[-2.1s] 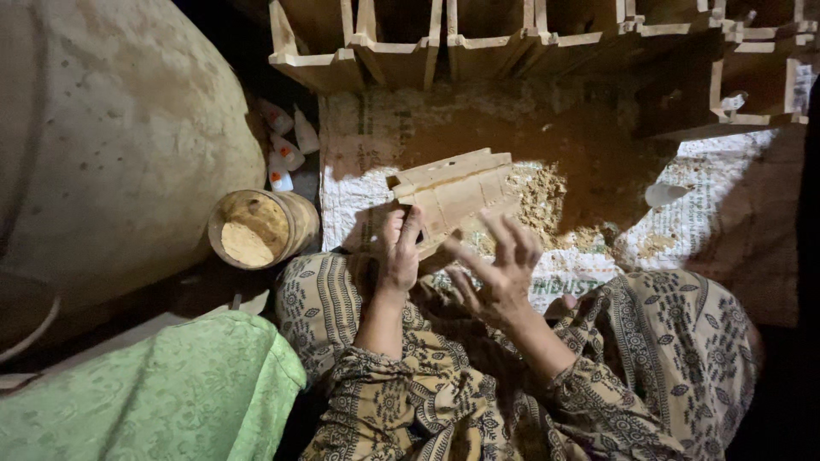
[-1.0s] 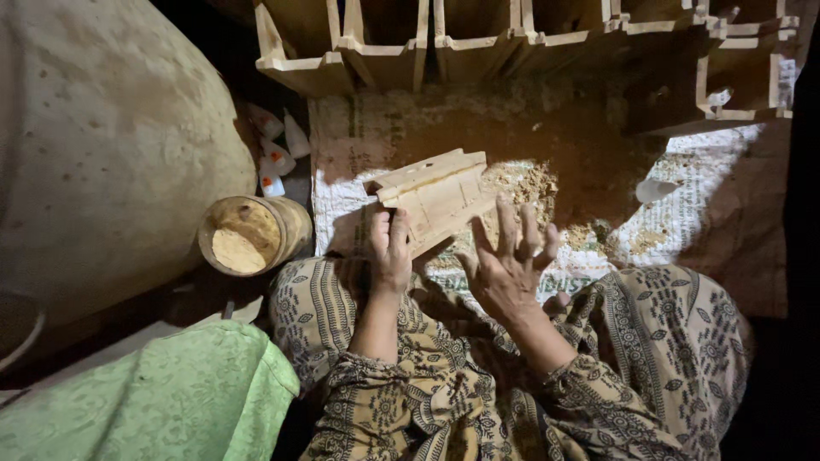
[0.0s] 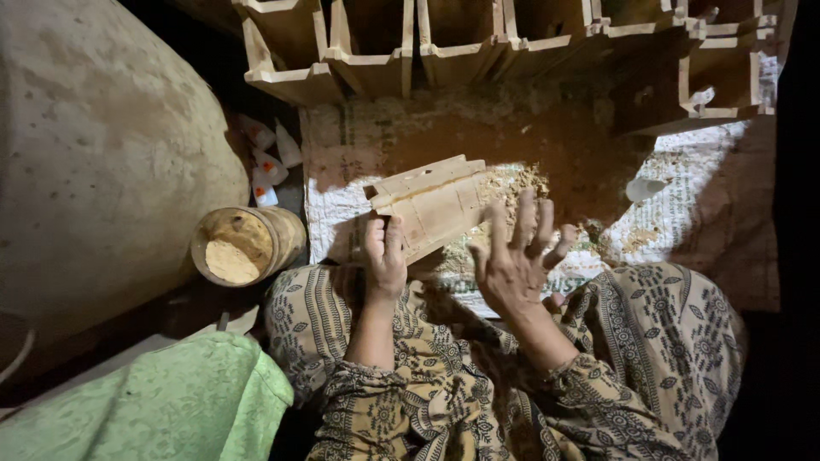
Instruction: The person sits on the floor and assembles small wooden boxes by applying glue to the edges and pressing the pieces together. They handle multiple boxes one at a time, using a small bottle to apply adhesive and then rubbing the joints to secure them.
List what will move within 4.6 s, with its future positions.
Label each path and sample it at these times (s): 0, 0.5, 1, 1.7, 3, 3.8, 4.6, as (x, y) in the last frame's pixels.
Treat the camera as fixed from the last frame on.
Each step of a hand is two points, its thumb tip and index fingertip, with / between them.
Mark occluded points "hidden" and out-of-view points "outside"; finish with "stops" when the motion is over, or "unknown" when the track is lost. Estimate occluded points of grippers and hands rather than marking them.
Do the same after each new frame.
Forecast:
small wooden box: (428, 205) (430, 203) (431, 195) (431, 209) (444, 222) (446, 221) (431, 214)
right hand: (470, 237)/(494, 201) (442, 256)/(453, 216) (412, 290)/(402, 258) (459, 246)/(461, 235) (507, 241)/(509, 229) (505, 232)/(510, 210) (529, 219)/(528, 214)

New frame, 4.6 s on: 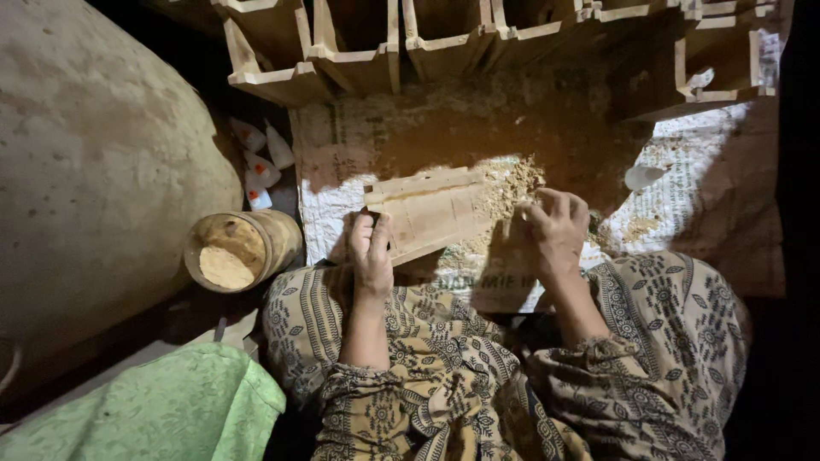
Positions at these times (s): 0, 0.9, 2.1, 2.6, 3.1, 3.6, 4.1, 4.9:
small wooden box: (425, 213) (441, 225) (425, 211) stops
small white glue bottle: (643, 177) (643, 177) (652, 181) (544, 211) (472, 252) (455, 262) (438, 269) (420, 276)
left hand: (381, 222)/(389, 221) (402, 226)/(407, 235) (378, 226)/(380, 228) (389, 221)/(391, 222) (384, 215)/(385, 223) (384, 215)/(386, 228) stops
right hand: (526, 214)/(524, 210) (499, 246)/(503, 233) (624, 190)/(682, 173) (534, 220)/(534, 198) (483, 261)/(470, 234) (457, 276)/(457, 251) (445, 274)/(445, 257) (435, 278)/(429, 269)

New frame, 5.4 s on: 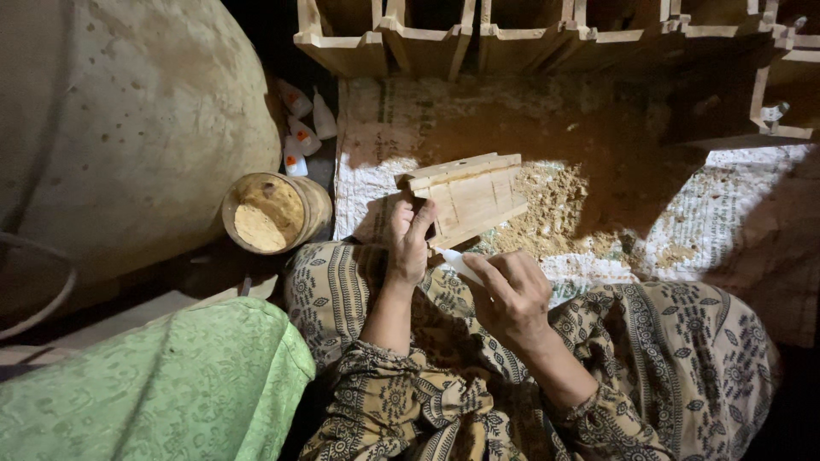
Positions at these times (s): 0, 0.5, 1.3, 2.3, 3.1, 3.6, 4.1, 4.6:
small white glue bottle: (461, 265) (474, 263) (463, 263) (478, 258) (505, 248) (523, 244) (510, 248) (528, 242)
right hand: (473, 272)/(470, 263) (483, 269)/(483, 257) (471, 268)/(469, 257) (486, 264)/(485, 256) (506, 253)/(510, 246) (523, 242)/(527, 239) (514, 249)/(516, 246) (528, 241)/(533, 236)

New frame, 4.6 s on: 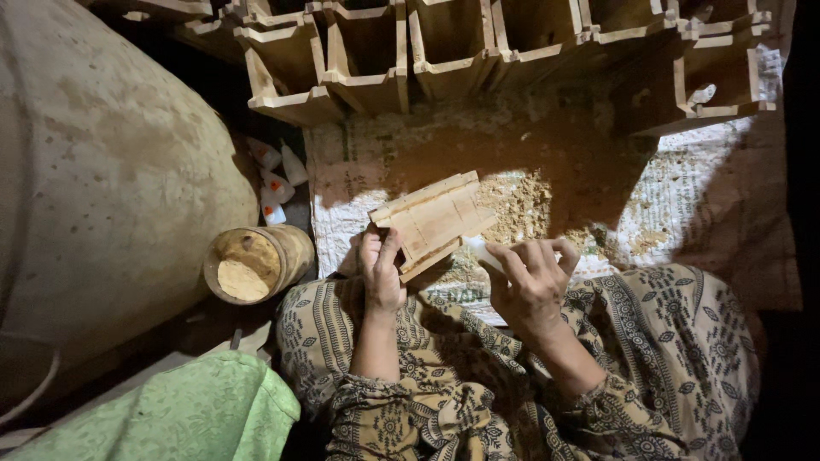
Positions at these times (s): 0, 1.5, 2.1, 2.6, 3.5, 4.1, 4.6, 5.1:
small wooden box: (430, 223) (429, 226) (429, 226) (430, 225) (392, 185) (381, 209) (433, 245) (432, 250)
small white glue bottle: (487, 254) (526, 236) (503, 245) (524, 236) (780, 215) (676, 216) (679, 206) (679, 206)
left hand: (391, 238)/(391, 234) (384, 234)/(386, 234) (383, 237)/(383, 238) (386, 236)/(388, 235) (416, 202)/(404, 196) (378, 244)/(358, 253) (427, 307)/(413, 331) (404, 297)/(407, 286)
right hand: (488, 253)/(490, 248) (526, 234)/(528, 228) (502, 247)/(505, 240) (520, 237)/(526, 232) (760, 222)/(772, 212) (679, 204)/(688, 189) (704, 206)/(727, 179) (561, 261)/(506, 253)

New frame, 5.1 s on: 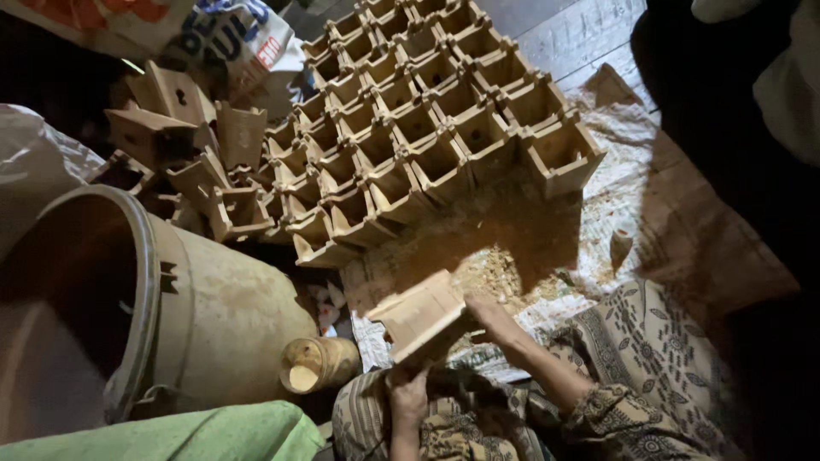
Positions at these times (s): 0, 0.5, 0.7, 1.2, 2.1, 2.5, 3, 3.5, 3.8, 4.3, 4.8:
small wooden box: (418, 318) (395, 320) (365, 304) (363, 293) (402, 288) (400, 292) (409, 295) (404, 297) (398, 297) stops
left hand: (428, 369)/(429, 359) (377, 344)/(374, 335) (376, 352)/(354, 324) (346, 312)/(349, 306) (379, 307)/(383, 320) (378, 310)/(384, 324) (383, 315)/(391, 322) (386, 310)/(378, 325) (383, 309)/(371, 331) (386, 310)/(374, 330) (380, 306)/(373, 327)
right hand: (466, 292)/(447, 300) (445, 318)/(442, 299) (454, 326)/(456, 301) (436, 323)/(427, 294) (471, 268)/(474, 267) (427, 289)/(429, 285) (428, 289)/(431, 274) (431, 292)/(433, 281) (429, 296)/(434, 283) (433, 304)/(440, 286) (518, 284)/(501, 275)

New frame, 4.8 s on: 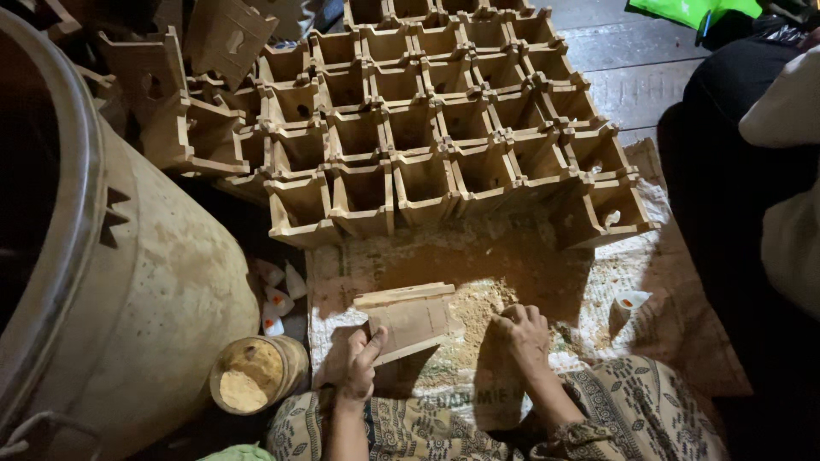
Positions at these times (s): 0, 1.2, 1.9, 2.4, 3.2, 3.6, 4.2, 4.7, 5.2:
small wooden box: (407, 321) (416, 329) (416, 328) (418, 329) (420, 329) (420, 330) (397, 309) (412, 319) (416, 324)
left hand: (384, 327)/(366, 350) (393, 329)/(374, 353) (391, 330)/(372, 352) (392, 328)/(381, 352) (394, 329)/(382, 353) (396, 329)/(378, 355) (374, 313)/(366, 348) (381, 330)/(388, 325) (389, 327)/(396, 339)
right hand: (510, 328)/(495, 313) (454, 344)/(460, 337) (459, 337)/(461, 335) (451, 346)/(461, 330) (453, 339)/(464, 314) (472, 321)/(477, 301) (517, 314)/(511, 304) (472, 325)/(476, 322) (447, 343)/(462, 322)

